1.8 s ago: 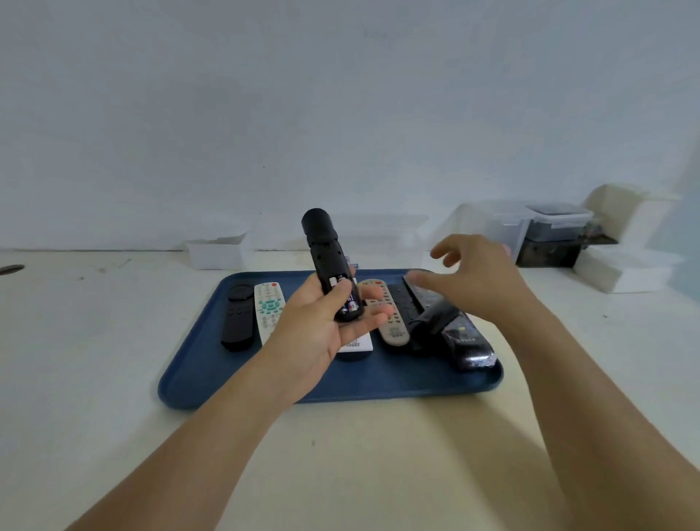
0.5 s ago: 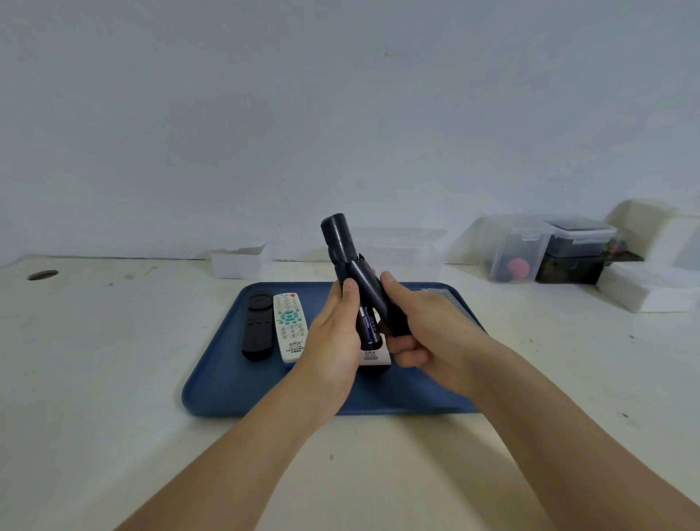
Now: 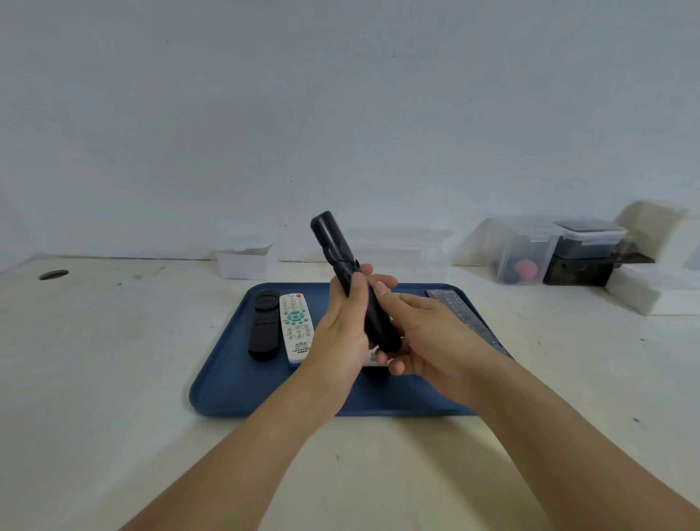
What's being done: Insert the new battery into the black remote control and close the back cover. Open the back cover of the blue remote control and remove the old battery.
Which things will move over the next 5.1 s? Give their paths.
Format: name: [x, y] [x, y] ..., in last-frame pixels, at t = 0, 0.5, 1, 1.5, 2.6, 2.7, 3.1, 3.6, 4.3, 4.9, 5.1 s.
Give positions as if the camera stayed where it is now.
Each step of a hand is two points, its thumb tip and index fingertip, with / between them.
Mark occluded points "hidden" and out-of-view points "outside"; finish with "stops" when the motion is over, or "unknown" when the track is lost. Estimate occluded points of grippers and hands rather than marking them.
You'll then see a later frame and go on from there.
slim black remote control: [353, 281] [349, 288] [350, 299] [335, 270] [325, 344] [325, 344] [325, 344] [325, 344] [325, 344] hidden hidden
black battery cover: [377, 313] [371, 312] [364, 314] [357, 279] hidden hidden hidden hidden hidden hidden hidden
blue remote control with white face: [296, 327] [296, 327] [296, 327] [296, 327] [292, 306] [297, 304] [339, 280] [343, 283] [339, 289] [351, 299] [351, 299]
blue battery cover: hidden hidden hidden hidden hidden hidden [340, 314] [346, 314] [414, 280] [444, 325] [444, 325]
black and silver old battery: hidden hidden hidden hidden hidden hidden hidden hidden [351, 311] [365, 319] [365, 319]
black and silver old battery: hidden hidden hidden hidden hidden hidden hidden hidden [344, 313] [357, 322] [358, 321]
left hand: [365, 275]/[380, 270] [360, 268]/[372, 264] [321, 258]/[318, 236] [307, 249]/[294, 234] [294, 313]/[285, 307] [301, 309]/[289, 305] [344, 271]/[342, 257] [336, 271]/[347, 255] [346, 281]/[346, 267] [346, 281]/[369, 278] [334, 270]/[376, 273]
right hand: [372, 285]/[364, 321] [368, 279]/[380, 314] [363, 278]/[407, 325] [366, 286]/[358, 280] [343, 317]/[343, 325] [344, 317]/[345, 325] [349, 294]/[366, 270] [353, 294]/[358, 277] [411, 264]/[424, 259] [467, 283]/[465, 279] [375, 300]/[372, 291]

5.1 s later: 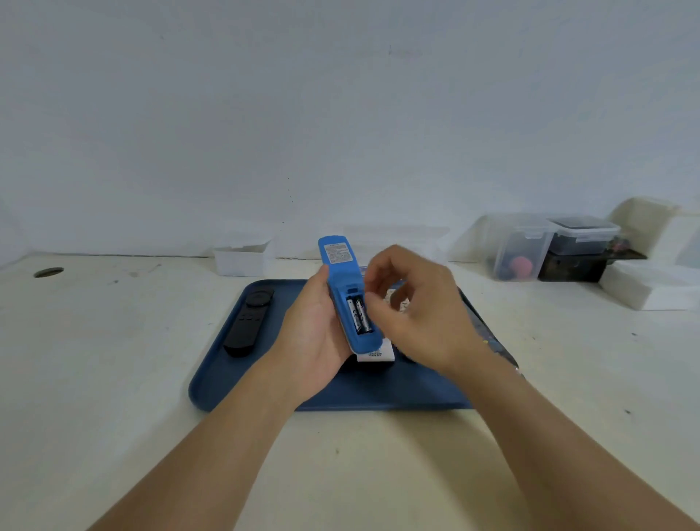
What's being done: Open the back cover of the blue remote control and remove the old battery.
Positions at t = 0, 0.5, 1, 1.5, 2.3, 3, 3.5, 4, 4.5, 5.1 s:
blue remote control with white face: [350, 294] [342, 293] [331, 301] [344, 294] [339, 288] [367, 296] [366, 302] [362, 304] [371, 315] [370, 313]
black and silver old battery: [363, 314] [355, 309] hidden hidden [402, 293] hidden hidden hidden hidden hidden
black and silver old battery: [355, 316] hidden hidden hidden [366, 304] [389, 270] [375, 258] hidden hidden [389, 274]
left hand: [332, 266]/[373, 269] [333, 270]/[364, 267] [335, 273]/[359, 270] [336, 275]/[358, 274] [342, 282]/[351, 266] [344, 262]/[381, 273] [369, 277]/[385, 295] [365, 284]/[382, 290] [377, 295]/[385, 317] [372, 290]/[387, 304]
right hand: [373, 295]/[369, 287] [358, 310]/[352, 292] [357, 304]/[343, 298] [347, 296]/[341, 291] [395, 281]/[392, 276] [408, 251]/[394, 253] [379, 268]/[387, 258] [382, 264]/[384, 257] [396, 263]/[390, 258] [382, 269]/[391, 255]

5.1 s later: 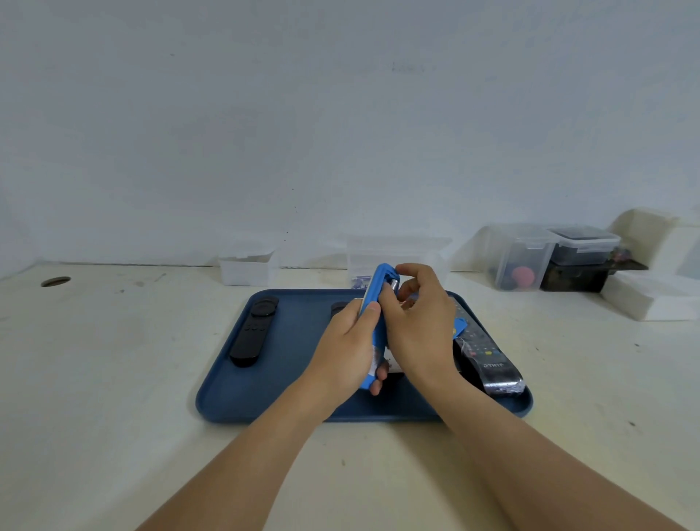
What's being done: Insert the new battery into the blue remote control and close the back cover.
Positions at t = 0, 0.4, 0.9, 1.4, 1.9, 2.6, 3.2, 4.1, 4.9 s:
blue remote control with white face: [376, 325] [360, 315] [199, 292] [185, 298] [191, 299] [218, 280] [226, 287] stops
black and silver old battery: hidden [401, 294] [302, 285] [270, 263] [244, 246] hidden hidden hidden hidden
black and silver old battery: [394, 286] [405, 292] [307, 281] hidden hidden hidden hidden hidden hidden
left hand: [377, 301]/[392, 315] [356, 292]/[370, 306] [209, 280]/[215, 283] [196, 284]/[199, 283] [199, 284]/[202, 284] [228, 285]/[226, 285] [243, 297]/[236, 295] stops
right hand: [387, 281]/[395, 266] [407, 291]/[399, 293] [293, 276]/[284, 264] [260, 254]/[248, 248] [255, 223]/[249, 218] [375, 269]/[359, 275] [370, 275]/[371, 274] [360, 282]/[349, 269] [369, 278]/[374, 284]

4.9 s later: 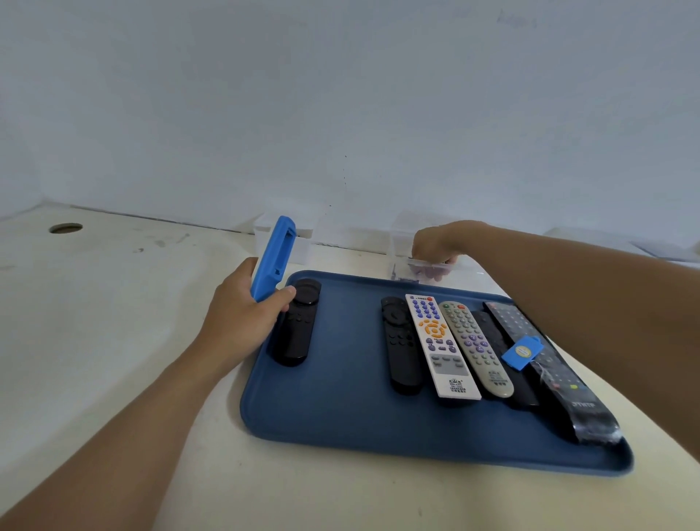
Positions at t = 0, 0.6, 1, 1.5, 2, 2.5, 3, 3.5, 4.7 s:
blue remote control with white face: [271, 267] [272, 268] [273, 261] [408, 314] [416, 335] [426, 343] [425, 334] [422, 336] [438, 364]
purple new battery: hidden [425, 237] [438, 254] [464, 283] [474, 283] [454, 288] [462, 298] [461, 307] [455, 308]
purple new battery: hidden [422, 230] [445, 248] [479, 281] [489, 279] [470, 285] [475, 298] [491, 278] [494, 319]
left hand: [290, 282]/[279, 278] [288, 281]/[280, 278] [287, 277]/[273, 280] [398, 287]/[422, 290] [449, 320]/[431, 278] [453, 312]/[430, 260] [466, 318]/[456, 251] [453, 316]/[450, 312] [458, 315]/[462, 329]
right hand: [418, 270]/[423, 277] [421, 235]/[422, 243] [437, 252]/[441, 262] [463, 285]/[452, 296] [480, 283]/[467, 312] [456, 291]/[449, 321] [463, 310]/[454, 333] [478, 289]/[461, 298] [466, 278]/[455, 314]

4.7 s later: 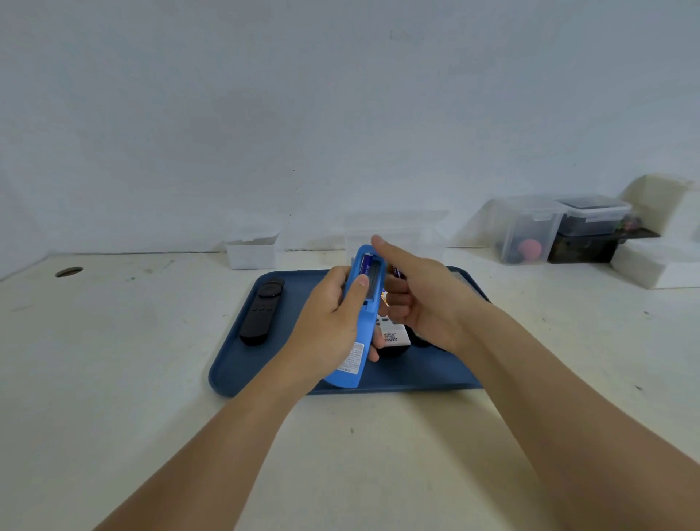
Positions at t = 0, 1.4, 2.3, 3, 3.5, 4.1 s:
blue remote control with white face: [359, 316] [344, 321] [344, 319] [367, 326] [360, 326] [357, 324]
blue battery cover: [454, 303] [454, 303] [454, 303] [454, 303] [452, 301] [396, 263]
purple new battery: [365, 269] [337, 282] [332, 273] [366, 281] [357, 283] [359, 285]
purple new battery: [397, 273] hidden hidden [374, 281] [366, 284] [368, 286]
left hand: [367, 274]/[376, 286] [336, 262]/[359, 286] [333, 268]/[363, 284] [380, 294]/[387, 286] [365, 295]/[378, 283] [358, 273]/[387, 293]
right hand: [368, 244]/[368, 275] [374, 246]/[361, 265] [339, 289]/[329, 276] [395, 236]/[388, 265] [442, 314]/[459, 291] [400, 261]/[395, 250]

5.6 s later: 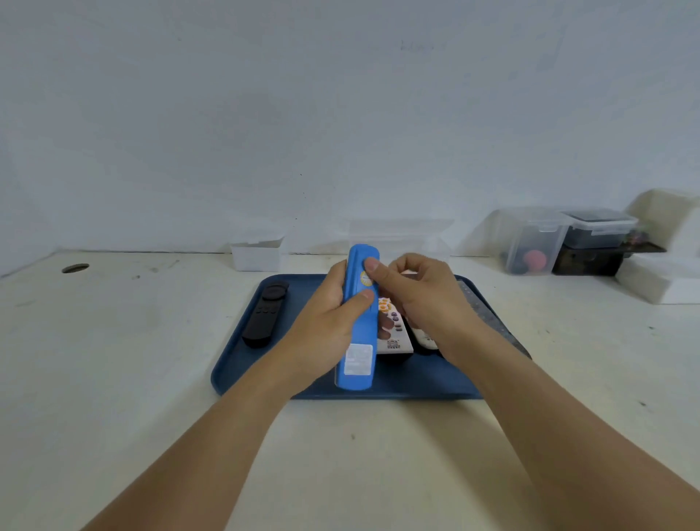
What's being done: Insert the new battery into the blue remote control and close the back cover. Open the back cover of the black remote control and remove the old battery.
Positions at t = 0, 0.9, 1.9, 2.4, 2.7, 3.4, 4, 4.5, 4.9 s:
blue remote control with white face: [359, 316] [304, 314] [322, 291] [322, 291] [322, 291] [322, 291] hidden hidden hidden
slim black remote control: [265, 314] [269, 293] [369, 285] [371, 292] [364, 294] [379, 287] [326, 283] [366, 301] [367, 301]
left hand: [373, 287]/[379, 263] [287, 322]/[263, 294] [382, 298]/[395, 293] [375, 285]/[378, 304] [370, 283]/[370, 306] [378, 300]/[388, 294] [340, 276]/[335, 268] [368, 295]/[379, 298] [372, 292]/[380, 302]
right hand: [366, 262]/[385, 286] [310, 343]/[320, 326] [373, 261]/[362, 249] [375, 261]/[373, 268] [376, 257]/[370, 273] [399, 249]/[390, 262] [382, 262]/[370, 287] [378, 263]/[374, 264] [385, 256]/[377, 263]

